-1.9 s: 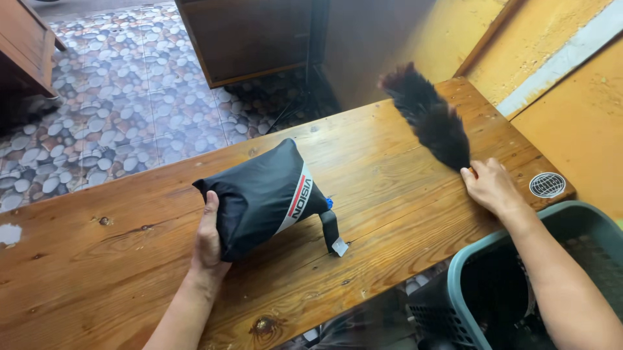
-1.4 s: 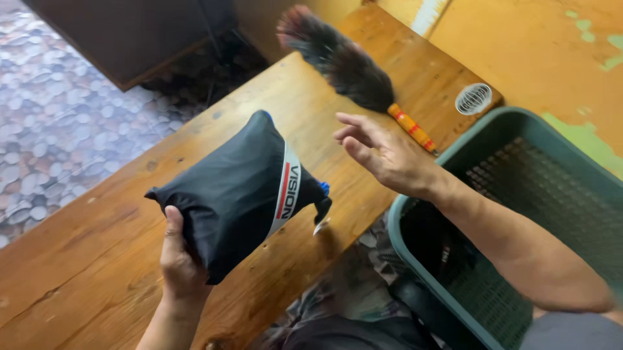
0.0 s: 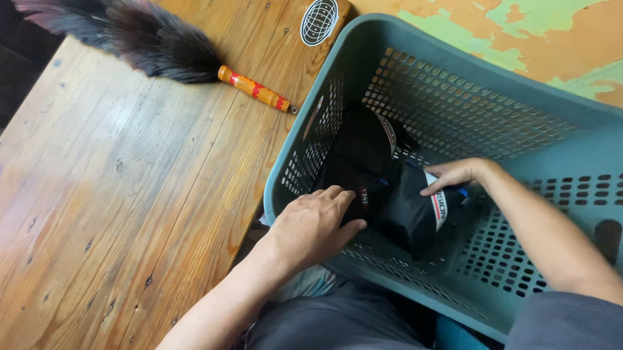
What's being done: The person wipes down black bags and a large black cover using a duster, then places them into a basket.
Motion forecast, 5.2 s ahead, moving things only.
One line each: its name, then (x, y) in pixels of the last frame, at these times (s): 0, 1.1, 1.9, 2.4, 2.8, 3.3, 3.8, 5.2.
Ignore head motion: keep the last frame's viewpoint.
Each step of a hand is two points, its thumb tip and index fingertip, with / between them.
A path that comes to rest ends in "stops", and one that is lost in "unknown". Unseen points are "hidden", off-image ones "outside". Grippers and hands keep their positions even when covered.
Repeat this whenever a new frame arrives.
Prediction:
left hand: (360, 227)/(351, 195) outside outside outside outside outside outside unknown
right hand: (418, 206)/(412, 189) (240, 173)/(230, 161) outside outside outside outside outside outside

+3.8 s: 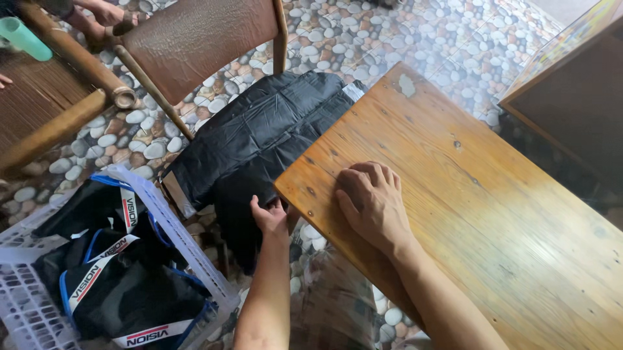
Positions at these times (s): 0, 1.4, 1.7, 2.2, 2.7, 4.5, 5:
large black cover with blue patch and silver stripe: (251, 190) hidden hidden outside outside outside outside
left hand: (253, 191)/(263, 196) (253, 91)/(274, 61) unknown
right hand: (339, 198)/(343, 175) (327, 208)/(381, 138) (387, 173)/(428, 117) outside outside unknown

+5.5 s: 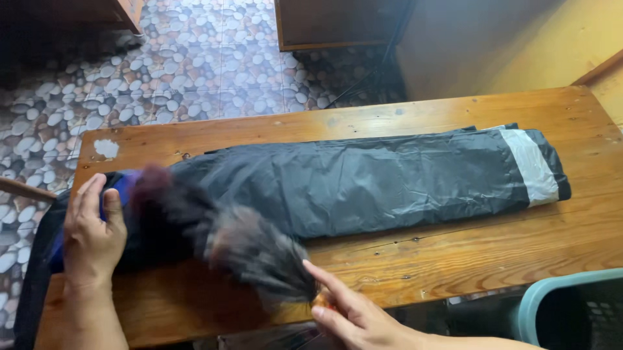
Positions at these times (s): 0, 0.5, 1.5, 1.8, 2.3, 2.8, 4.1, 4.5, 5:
feather duster with orange handle: (243, 245) (438, 199) (483, 136) (496, 132) (515, 132) (586, 122) (603, 142) stops
large black cover with blue patch and silver stripe: (326, 190) (326, 190) (326, 190) (326, 190) (341, 169) (336, 169) (327, 179) (329, 179) (339, 173)
left hand: (113, 193)/(103, 177) (130, 201)/(112, 186) (228, 179)/(207, 148) (261, 148)/(250, 128) (262, 138)/(251, 132) (267, 147)/(247, 130) (265, 159)/(248, 150) (267, 151)/(254, 140) (240, 192)/(242, 212)
right hand: (318, 314)/(306, 271) (477, 267)/(471, 242) (479, 183)/(480, 173) (485, 181)/(493, 169) (500, 187)/(507, 176) (561, 180)/(579, 169) (430, 135)/(422, 109) (442, 136)/(439, 123) (516, 176)/(506, 167)

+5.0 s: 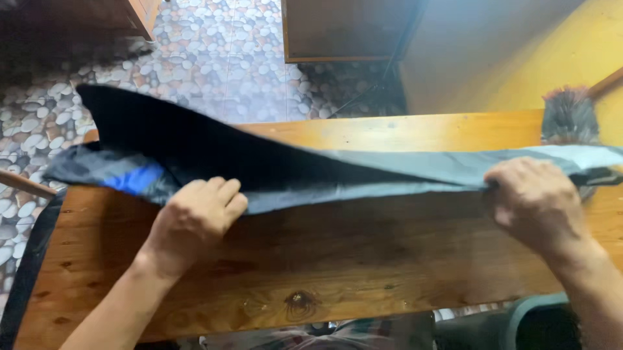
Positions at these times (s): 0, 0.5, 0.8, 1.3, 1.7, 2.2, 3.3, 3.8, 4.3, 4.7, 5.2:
feather duster with orange handle: (570, 124) (570, 124) (570, 124) (570, 124) (570, 124) (570, 124) (568, 164) (545, 157) (516, 148) (249, 222) (507, 214)
large black cover with blue patch and silver stripe: (321, 177) (326, 211) (320, 212) (320, 211) (319, 212) (314, 239) (314, 206) (315, 207) (314, 200) stops
left hand: (229, 192)/(230, 211) (232, 236)/(226, 212) (209, 204)/(214, 202) (204, 171)/(204, 165) (208, 174)/(195, 157) (180, 234)/(183, 215) (186, 184)/(173, 160) (161, 185)/(147, 161) (167, 187)/(142, 156) (158, 182)/(146, 157) (158, 178)/(146, 156)
right hand: (500, 190)/(490, 181) (431, 257)/(438, 215) (413, 253)/(408, 216) (459, 223)/(445, 200) (476, 225)/(450, 196) (515, 235)/(483, 206) (564, 190)/(588, 195) unknown

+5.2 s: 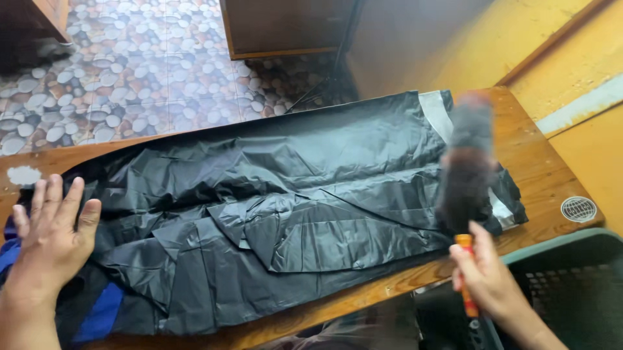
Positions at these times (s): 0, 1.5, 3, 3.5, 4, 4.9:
feather duster with orange handle: (467, 190) (493, 189) (460, 197) (508, 188) (531, 165) (327, 218)
large black cover with blue patch and silver stripe: (268, 214) (268, 214) (268, 214) (280, 198) (301, 205) (297, 200)
left hand: (98, 205)/(79, 182) (355, 253)/(358, 221) (364, 250)/(360, 202) (353, 265)/(355, 235) (348, 158)/(338, 169) (251, 209)/(233, 172)
right hand: (452, 250)/(460, 222) (505, 253)/(501, 246) (471, 277)/(465, 247) (510, 250)/(503, 232) (536, 248)/(533, 229) (378, 300)/(367, 263)

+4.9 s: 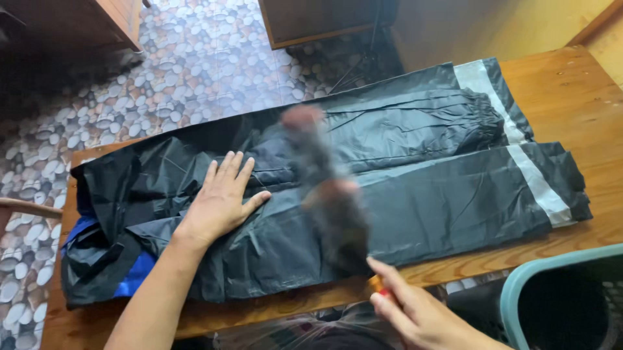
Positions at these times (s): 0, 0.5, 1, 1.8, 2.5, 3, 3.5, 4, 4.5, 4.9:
feather duster with orange handle: (334, 209) (437, 189) (371, 197) (280, 203) (514, 141) (576, 140) (480, 142) (465, 173) (325, 188) (215, 250)
large black cover with blue patch and silver stripe: (316, 190) (316, 190) (316, 190) (316, 190) (282, 197) (289, 200) (303, 188) (291, 186) stops
left hand: (262, 197)/(248, 162) (299, 272)/(291, 211) (180, 262)/(142, 228) (157, 276)/(137, 251) (219, 286)/(221, 271) (197, 185)/(194, 181) (204, 126)/(198, 109) (244, 173)/(231, 147) (210, 179)/(194, 151) (173, 204)/(167, 174)
right hand: (381, 296)/(375, 257) (427, 279)/(430, 253) (353, 289)/(356, 269) (338, 268)/(333, 241) (527, 213)/(512, 228) (586, 213)/(558, 231) (481, 253)/(488, 230) (472, 243)/(477, 223) (368, 267)/(364, 236) (299, 316)/(283, 274)

